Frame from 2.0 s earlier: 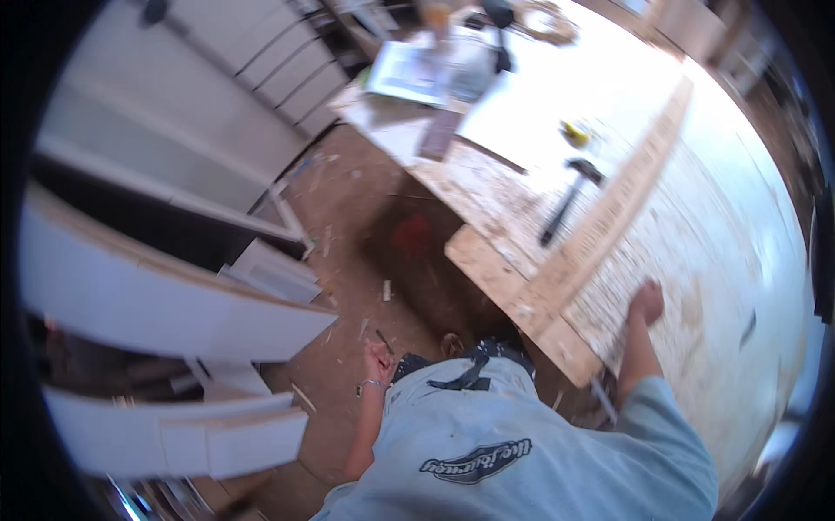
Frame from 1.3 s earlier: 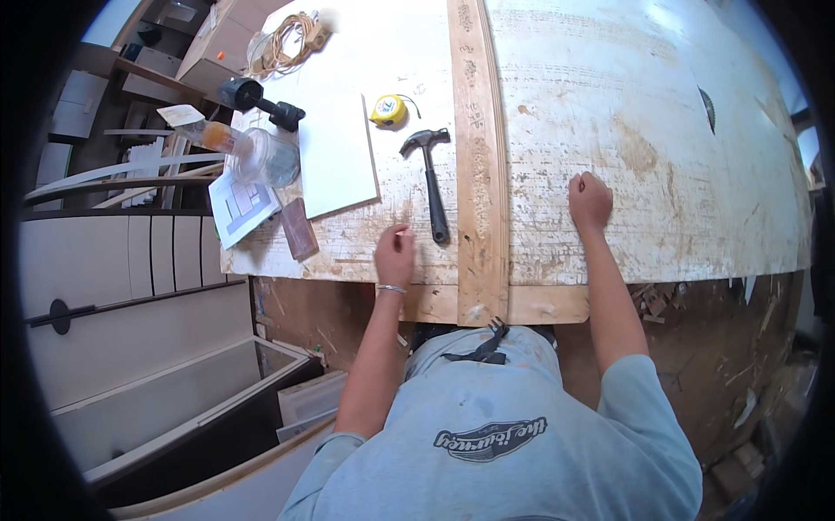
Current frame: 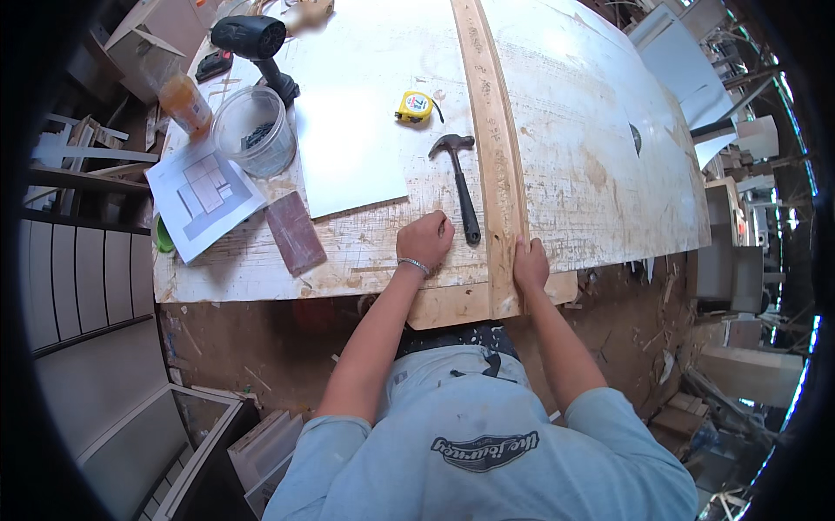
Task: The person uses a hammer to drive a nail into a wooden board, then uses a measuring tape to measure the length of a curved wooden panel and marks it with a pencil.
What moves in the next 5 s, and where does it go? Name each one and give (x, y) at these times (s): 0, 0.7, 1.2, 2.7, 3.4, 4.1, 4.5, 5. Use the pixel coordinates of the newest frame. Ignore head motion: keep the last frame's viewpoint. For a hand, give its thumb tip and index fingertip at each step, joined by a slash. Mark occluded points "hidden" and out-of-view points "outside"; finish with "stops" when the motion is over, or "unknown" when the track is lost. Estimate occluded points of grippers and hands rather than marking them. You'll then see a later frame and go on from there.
claw hammer with black handle: (462, 185) (462, 185) (462, 185) (455, 186) (549, 216) stops
small metal nail: hidden hidden hidden hidden hidden (483, 73) (468, 140) (438, 268)
left hand: (447, 223)/(442, 227) (444, 224)/(438, 230) (440, 216)/(434, 219) (470, 202)/(452, 206) (481, 100)/(479, 87) (484, 83)/(481, 81) (499, 117)/(497, 124) (440, 272)/(425, 262)
right hand: (521, 240)/(529, 249) (516, 240)/(525, 249) (566, 276)/(568, 282) (569, 254)/(571, 248) (544, 202)/(548, 201) (546, 205)/(549, 206) (544, 205)/(546, 206) (481, 248)/(470, 235)

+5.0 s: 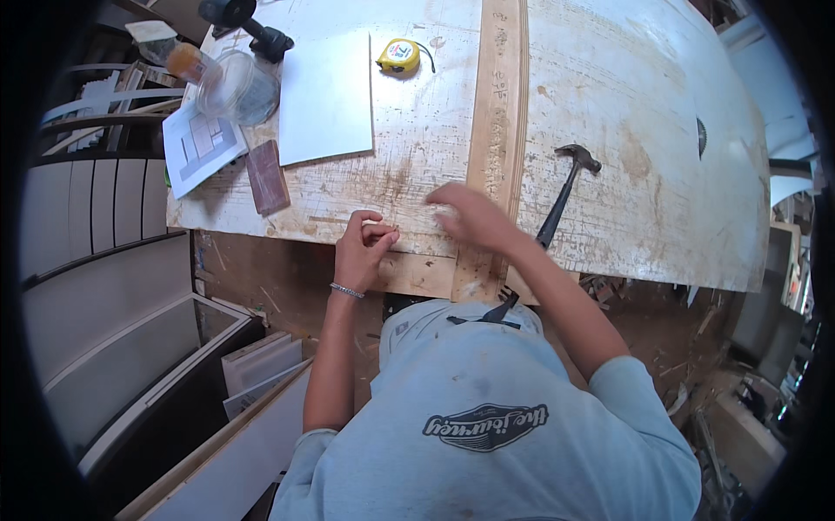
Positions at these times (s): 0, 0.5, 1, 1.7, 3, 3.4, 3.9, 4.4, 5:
claw hammer with black handle: (564, 195) (564, 195) (564, 195) (574, 194) (383, 237) (385, 232) (382, 235) (386, 231) (376, 226)
small metal nail: (393, 229) (353, 246) (336, 228) hidden (345, 222) stops
left hand: (392, 235)/(379, 221) (347, 244)/(335, 233) (333, 225)/(339, 225) (330, 221)/(337, 219) (333, 219)/(337, 228) stops
right hand: (439, 217)/(431, 200) (355, 245)/(359, 240) (336, 230)/(340, 223) (572, 181)/(584, 187) (379, 249)/(395, 243) (381, 245)/(399, 240) (379, 251)/(394, 243) (382, 247)/(398, 239) (373, 244)/(392, 237)

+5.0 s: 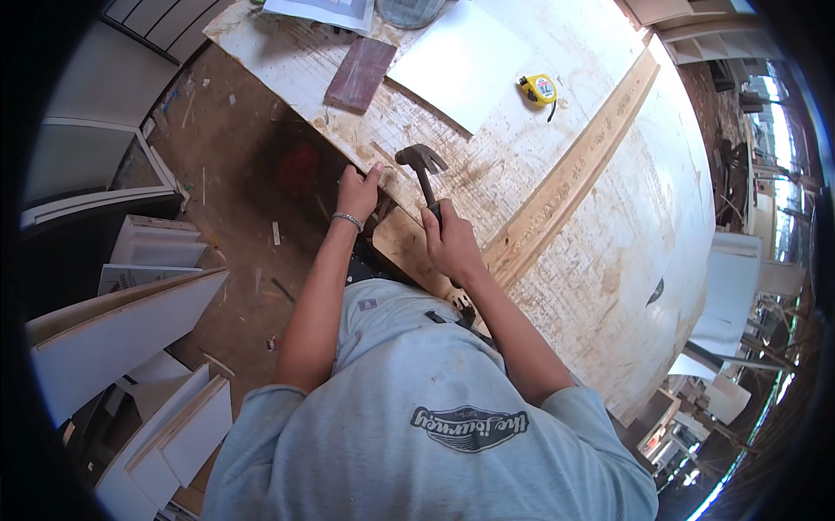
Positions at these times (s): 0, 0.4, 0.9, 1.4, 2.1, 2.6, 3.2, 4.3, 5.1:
claw hammer with black handle: (431, 198) (423, 194) (426, 205) (427, 219) (434, 203) (452, 188) (452, 185) (426, 200) (432, 194)
right hand: (423, 213)/(435, 218) (417, 205)/(428, 210) (420, 216)/(432, 221) (424, 229)/(436, 233) (434, 217)/(444, 216) (394, 177)/(399, 175) (432, 170)/(442, 163) (421, 212)/(430, 214) (427, 201)/(435, 196)

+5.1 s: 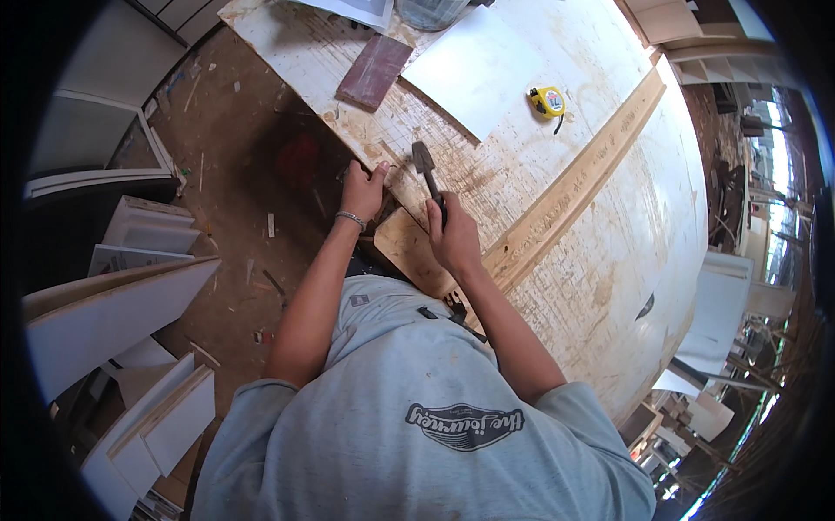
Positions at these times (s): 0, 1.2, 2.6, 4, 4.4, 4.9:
claw hammer with black handle: (436, 195) (446, 160) (427, 211) (430, 205) (434, 201) (434, 194)
right hand: (431, 202)/(439, 198) (439, 171)/(453, 170) (420, 217)/(432, 218) (424, 211)/(436, 216) (425, 209)/(437, 216) (430, 201)/(438, 215)

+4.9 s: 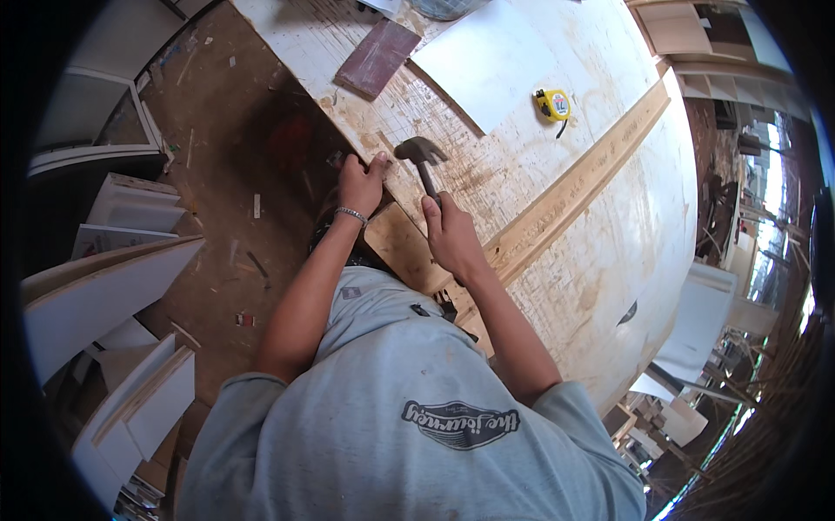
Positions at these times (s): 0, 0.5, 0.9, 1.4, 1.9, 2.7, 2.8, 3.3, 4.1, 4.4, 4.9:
claw hammer with black handle: (431, 191) (452, 167) (453, 170) (453, 170) (453, 170) (424, 207) (430, 203) (452, 186) (450, 182) (453, 189) (418, 211)
right hand: (426, 199)/(432, 214) (437, 166)/(445, 155) (393, 167)/(397, 165) (388, 169)/(393, 165) (397, 168)/(406, 160) (419, 206)/(427, 208) (423, 202)/(431, 202) (388, 172)/(395, 169) (435, 174)/(452, 166) (441, 178)/(448, 186) (408, 211)/(416, 198)

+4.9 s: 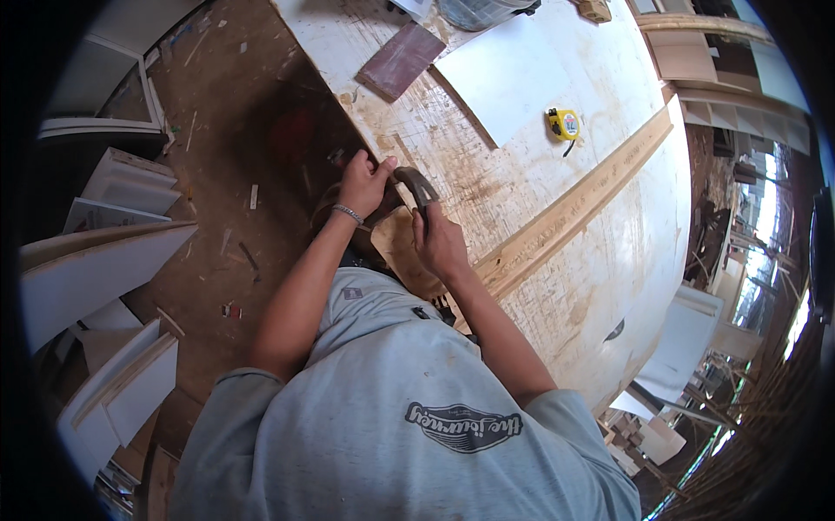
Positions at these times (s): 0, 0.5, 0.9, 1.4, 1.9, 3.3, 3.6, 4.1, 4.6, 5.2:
claw hammer with black handle: (425, 216) (429, 218) (427, 216) (429, 217) (434, 215) (435, 212) (465, 173) stops
small metal nail: (395, 167) (395, 169) (396, 169) (396, 169) (396, 169) (396, 168) (389, 166) (382, 171) (395, 151) (396, 148)
left hand: (394, 159)/(385, 160) (393, 158)/(383, 161) (393, 158)/(384, 159) (394, 160)/(384, 161) (393, 158)/(384, 161) (394, 159)/(383, 161) (381, 151)/(376, 157) (375, 161)/(364, 155) (391, 147)/(375, 156) (394, 143)/(377, 154)
right hand: (416, 215)/(424, 203) (419, 217)/(427, 210) (417, 214)/(427, 212) (415, 212)/(428, 213) (419, 213)/(427, 208) (423, 207)/(433, 207) (448, 173)/(459, 160) (397, 172)/(401, 172) (393, 160)/(397, 159) (456, 171)/(470, 168)

